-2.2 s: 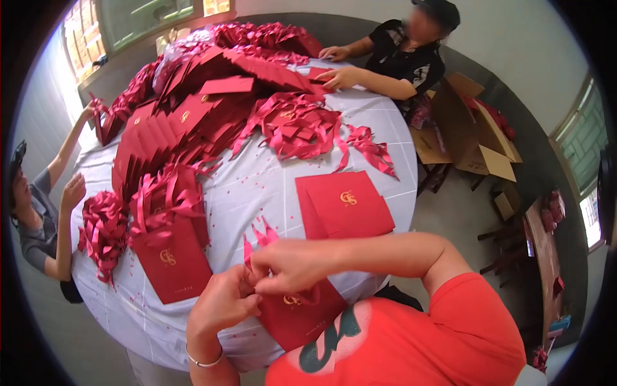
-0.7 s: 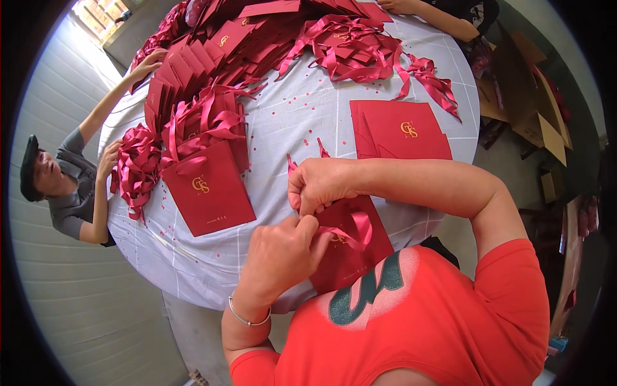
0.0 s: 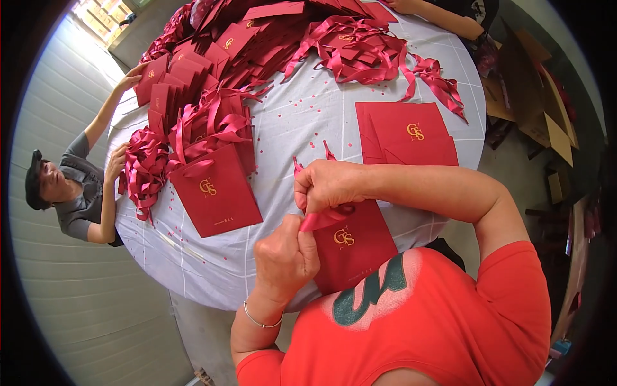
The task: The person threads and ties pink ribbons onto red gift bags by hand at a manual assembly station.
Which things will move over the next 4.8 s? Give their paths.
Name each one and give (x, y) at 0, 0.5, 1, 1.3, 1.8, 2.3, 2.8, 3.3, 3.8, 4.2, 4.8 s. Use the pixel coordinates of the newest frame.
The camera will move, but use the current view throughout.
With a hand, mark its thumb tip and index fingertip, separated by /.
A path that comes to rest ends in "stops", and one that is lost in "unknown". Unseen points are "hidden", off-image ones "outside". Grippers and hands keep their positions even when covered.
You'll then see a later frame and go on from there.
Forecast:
red gift bag with gold logo: (351, 246) (353, 245) (350, 242) (349, 243) (346, 244) (336, 247) (205, 210) (216, 205) (211, 211) stops
pink satin ribbon: (318, 219) (337, 233) (331, 216) (331, 215) (329, 213) (324, 223) (187, 189) (197, 183) (193, 187) stops
red gift bag with gold logo: (413, 135) (413, 135) (413, 135) (413, 135) (413, 135) (413, 135) (413, 135) (413, 135) (413, 135) (429, 108) (439, 118)
left hand: (304, 229)/(301, 226) (330, 253)/(310, 227) (327, 243)/(305, 216) (311, 222)/(288, 221) (307, 227)/(291, 216) (311, 235)/(307, 217) (178, 202)/(173, 179) (186, 191)/(162, 169) (338, 194)/(334, 163) (337, 193)/(336, 174) (307, 170)/(302, 148)
right hand: (311, 221)/(305, 209) (304, 212)/(304, 196) (302, 145)/(305, 136) (354, 186)/(361, 172) (350, 205)/(351, 180) (354, 208)/(347, 187) (350, 209)/(344, 194) (351, 219)/(349, 206) (394, 148)/(401, 117) (403, 143)/(417, 112) (399, 177)/(409, 137)

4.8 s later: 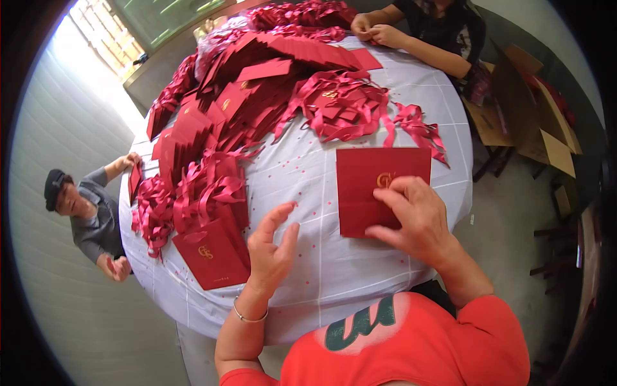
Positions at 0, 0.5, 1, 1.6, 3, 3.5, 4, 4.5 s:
red gift bag with gold logo: (380, 190) (326, 273) (328, 274) (327, 273) (336, 276) stops
left hand: (293, 227)/(289, 208) (317, 246)/(312, 245) (323, 238)/(316, 234) (322, 247)/(313, 242) (323, 247)/(330, 248) (326, 251)/(336, 249) (324, 248)/(332, 251) (326, 249)/(338, 247)
right hand: (374, 232)/(379, 197) (335, 297)/(331, 278) (338, 292)/(335, 272) (334, 297)/(332, 277) (346, 180)/(342, 174) (352, 249)/(349, 243) (347, 251)/(345, 248) (347, 253)/(345, 250)

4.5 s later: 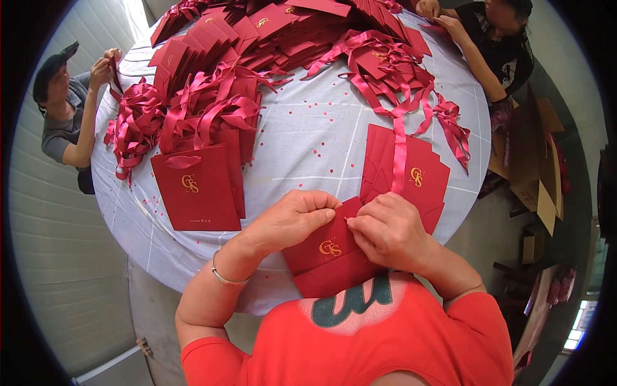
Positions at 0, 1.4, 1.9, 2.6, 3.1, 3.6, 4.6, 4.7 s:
red gift bag with gold logo: (334, 251) (332, 252) (334, 257) (350, 259) (346, 256) (337, 254) (331, 251) (331, 251)
pink satin ribbon: (399, 159) (398, 159) (396, 157) (396, 207) (366, 214) (363, 210) (348, 221) (347, 218)
left hand: (333, 213)/(345, 214) (322, 215)/(338, 217) (328, 215)/(340, 213) (343, 232)/(339, 222) (342, 225)/(333, 216) (337, 216)/(333, 204) (311, 217)/(323, 204) (312, 218)/(324, 206)
right hand: (358, 224)/(359, 221) (350, 219)/(354, 217) (343, 219)/(351, 212) (351, 222)/(336, 217) (328, 159)/(329, 147) (390, 218)/(391, 208) (373, 215)/(366, 207) (363, 212)/(356, 204)

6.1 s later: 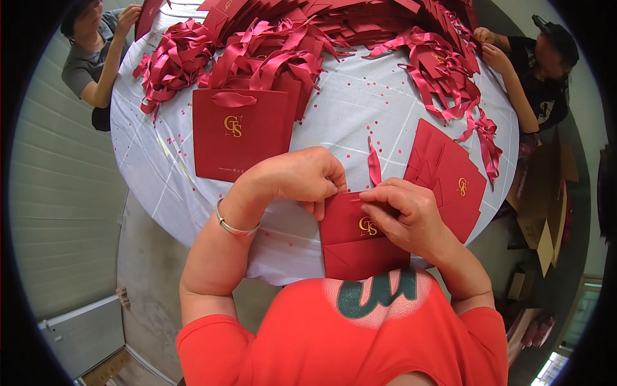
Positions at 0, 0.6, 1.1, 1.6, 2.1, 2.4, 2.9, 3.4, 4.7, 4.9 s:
red gift bag with gold logo: (362, 234) (361, 236) (362, 240) (369, 235) (383, 236) (383, 239) (369, 235) (328, 235) stops
pink satin ribbon: (374, 169) (374, 168) (371, 163) (381, 209) (394, 230) (385, 236) (375, 207) (346, 210) stops
left hand: (331, 191)/(337, 199) (336, 197)/(338, 202) (335, 197)/(335, 201) (341, 212)/(340, 203) (344, 219)/(345, 215) (345, 222)/(347, 218) (340, 206)/(343, 191) (317, 181)/(326, 178) (323, 176)/(332, 179) (323, 178)/(332, 181)
right hand: (369, 204)/(368, 195) (360, 209)/(360, 202) (346, 207)/(349, 201) (359, 185)/(356, 178) (353, 208)/(332, 197) (348, 185)/(337, 166) (391, 175)/(390, 169) (388, 183)/(385, 176) (360, 151)/(357, 146) (359, 146)/(355, 139)

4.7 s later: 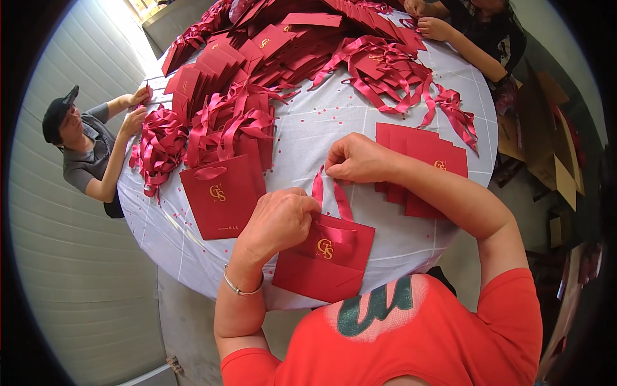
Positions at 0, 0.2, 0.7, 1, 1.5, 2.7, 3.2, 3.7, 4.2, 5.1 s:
red gift bag with gold logo: (325, 257) (325, 256) (326, 257) (328, 259) (339, 248) (339, 252) (338, 252) (339, 251) (338, 253) (338, 258)
pink satin ribbon: (335, 230) (335, 231) (336, 230) (337, 227) (339, 212) (331, 220) (329, 221) (330, 225) (338, 225) (339, 230)
left hand: (303, 209)/(313, 209) (303, 210)/(313, 210) (326, 244)/(314, 211) (314, 227)/(313, 220) (320, 227)/(318, 214) (364, 289)/(350, 248) (366, 284)/(349, 251) (366, 281)/(349, 252) (363, 282)/(346, 252) (344, 302)/(346, 255)
right hand: (331, 176)/(329, 171) (329, 172)/(325, 166) (333, 172)/(334, 169) (332, 170)/(333, 170) (338, 145)/(341, 146) (348, 221)/(347, 213) (342, 229)/(343, 218) (344, 231)/(347, 224) (359, 196)/(354, 193) (381, 172)/(374, 158)

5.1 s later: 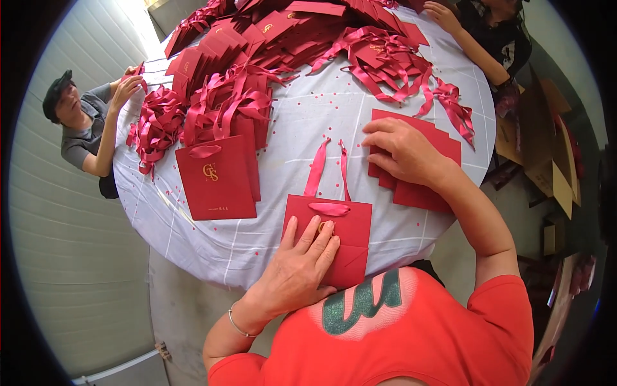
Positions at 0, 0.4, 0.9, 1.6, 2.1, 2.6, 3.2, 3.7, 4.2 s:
red gift bag with gold logo: (327, 241) (324, 247) (253, 120) (345, 181) (341, 192) (349, 216) (351, 223) stops
pink satin ribbon: (329, 208) (329, 208) (325, 125) (360, 128) (360, 128) (343, 142) (347, 149) stops
pink satin ribbon: hidden hidden hidden hidden (419, 110) (400, 125) (396, 128) (395, 125) (394, 132)
left hand: (331, 287)/(335, 238) (325, 288)/(330, 245) (216, 141)/(223, 124) (341, 245)/(346, 233) (336, 172)/(336, 157) (338, 190)/(328, 173) (342, 189)/(335, 182) (343, 185)/(350, 186) (338, 185)/(348, 185)
right hand: (374, 157)/(368, 144) (393, 173)/(391, 158) (388, 175)/(389, 165) (390, 176)/(391, 165) (417, 111)/(412, 109) (373, 171)/(369, 159) (365, 174)/(365, 165) (369, 173)/(369, 166) (368, 188)/(368, 182)

